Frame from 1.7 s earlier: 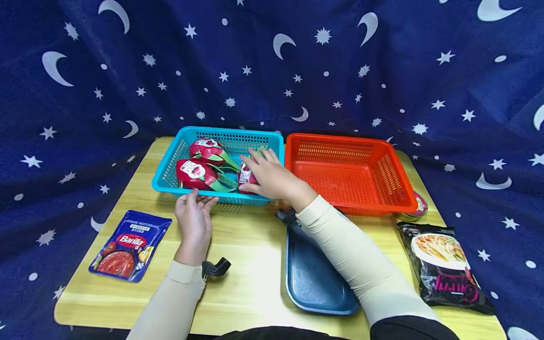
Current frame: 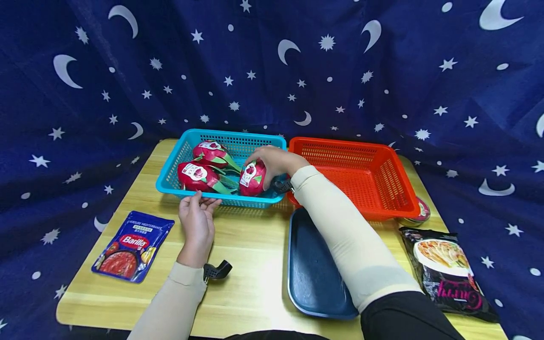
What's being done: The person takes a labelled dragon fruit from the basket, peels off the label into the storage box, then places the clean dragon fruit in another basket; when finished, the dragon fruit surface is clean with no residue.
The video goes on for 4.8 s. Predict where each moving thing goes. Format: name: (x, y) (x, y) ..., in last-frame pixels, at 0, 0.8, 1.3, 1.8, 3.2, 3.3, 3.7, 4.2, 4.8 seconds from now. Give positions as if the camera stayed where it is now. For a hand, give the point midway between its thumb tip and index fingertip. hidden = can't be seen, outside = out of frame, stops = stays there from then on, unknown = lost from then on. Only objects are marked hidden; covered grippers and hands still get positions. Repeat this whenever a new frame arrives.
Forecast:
pink dragon fruit: (252, 178) (250, 174) (253, 164) (238, 188) (238, 239) (239, 237) (241, 235) stops
white and pink fruit label: (248, 174) (245, 170) (250, 156) (235, 179) (236, 230) (238, 229) (240, 224) stops
left hand: (201, 194) (200, 194) (201, 194) (201, 194) (202, 194) (202, 194) (227, 204) (249, 227) (249, 229)
right hand: (258, 178) (257, 172) (261, 161) (249, 188) (253, 242) (255, 241) (257, 236) (256, 232) (252, 220)

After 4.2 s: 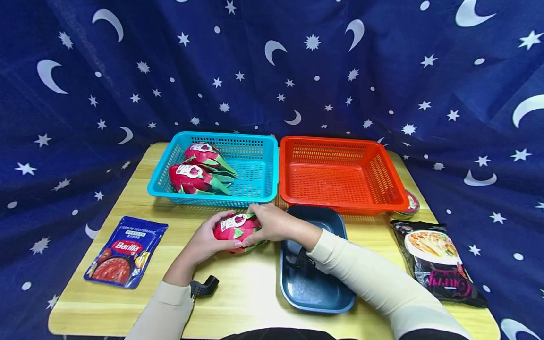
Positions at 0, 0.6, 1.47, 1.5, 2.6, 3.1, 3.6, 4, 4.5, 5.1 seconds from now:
pink dragon fruit: (236, 232) (236, 233) (236, 233) (237, 234) (240, 232) (240, 232) (232, 242) (245, 202) (320, 165) (317, 164)
white and pink fruit label: (234, 222) (233, 224) (235, 230) (238, 227) (309, 230) stops
left hand: (242, 227) (242, 229) (243, 231) (243, 230) (244, 230) (244, 231) (236, 242) (253, 202) (322, 163) (317, 156)
right hand: (249, 232) (244, 219) (247, 225) (251, 223) (355, 211) (369, 206) stops

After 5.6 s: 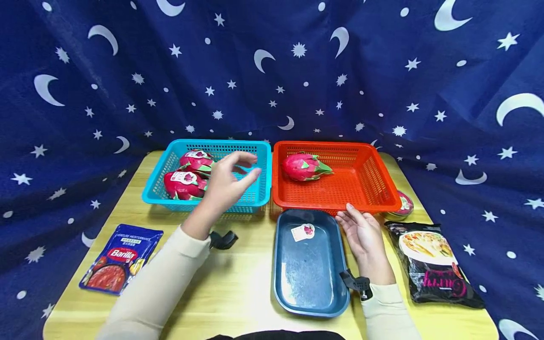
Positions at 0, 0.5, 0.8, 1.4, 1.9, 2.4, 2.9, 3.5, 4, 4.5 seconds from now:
left hand: (263, 163) (169, 196) (174, 203) (178, 204) stops
right hand: (358, 207) (356, 208) (357, 208) (356, 208) (356, 208) (357, 215) (334, 213) (232, 175) (207, 186) (202, 185)

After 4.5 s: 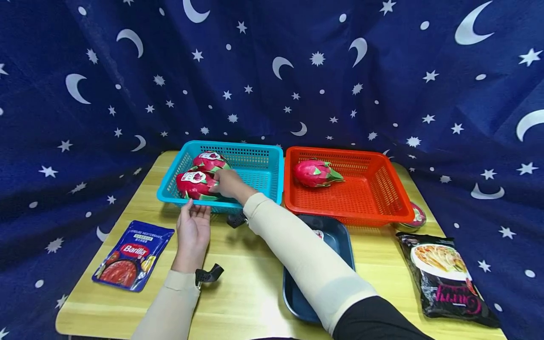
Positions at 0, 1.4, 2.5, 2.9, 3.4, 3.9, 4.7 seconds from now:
pink dragon fruit: (197, 185) (208, 177) (234, 238) (237, 252) (244, 244) stops
white and pink fruit label: (195, 177) (206, 165) (229, 226) (230, 242) (243, 232) (245, 233) (318, 244)
left hand: (194, 201) (194, 202) (195, 202) (195, 204) (244, 233) (249, 243) (249, 241)
right hand: (215, 186) (231, 172) (257, 229) (256, 241) (266, 239) (256, 229) (330, 246)

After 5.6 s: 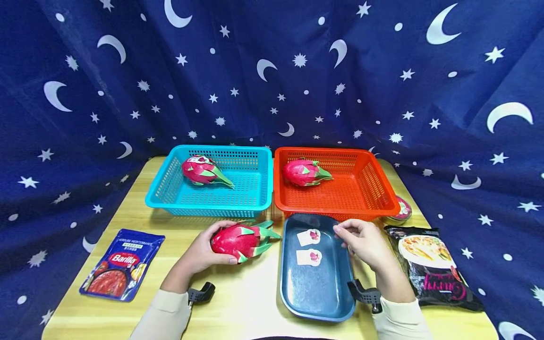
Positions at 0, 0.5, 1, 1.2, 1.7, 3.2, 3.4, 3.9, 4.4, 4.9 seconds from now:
pink dragon fruit: (236, 242) (237, 242) (235, 245) (234, 246) (208, 256) (317, 194) stops
left hand: (240, 243) (240, 243) (237, 245) (236, 248) (205, 258) (321, 193) (318, 190) (278, 198) (191, 218) (195, 208)
right hand: (342, 233) (365, 221) (366, 213) stops

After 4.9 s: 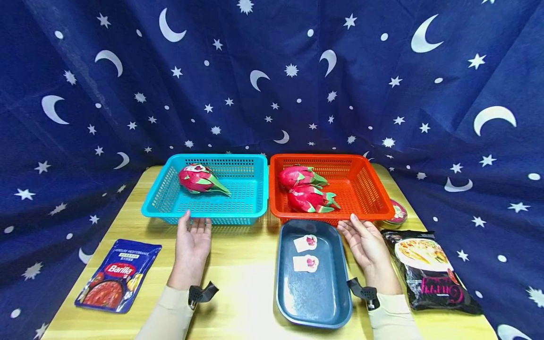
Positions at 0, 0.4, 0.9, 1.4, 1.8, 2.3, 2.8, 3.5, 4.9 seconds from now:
pink dragon fruit: (196, 178) (196, 178) (196, 178) (196, 178) (196, 179) (196, 181) (207, 187) (208, 203) (226, 248)
left hand: (191, 216) (193, 216) (193, 218) (193, 217) (193, 217) (193, 217) (193, 217) (193, 217) (224, 226)
right hand: (361, 220) (360, 220) (347, 221) (239, 179) (216, 176) (213, 184) (216, 178) (235, 194) (255, 245)

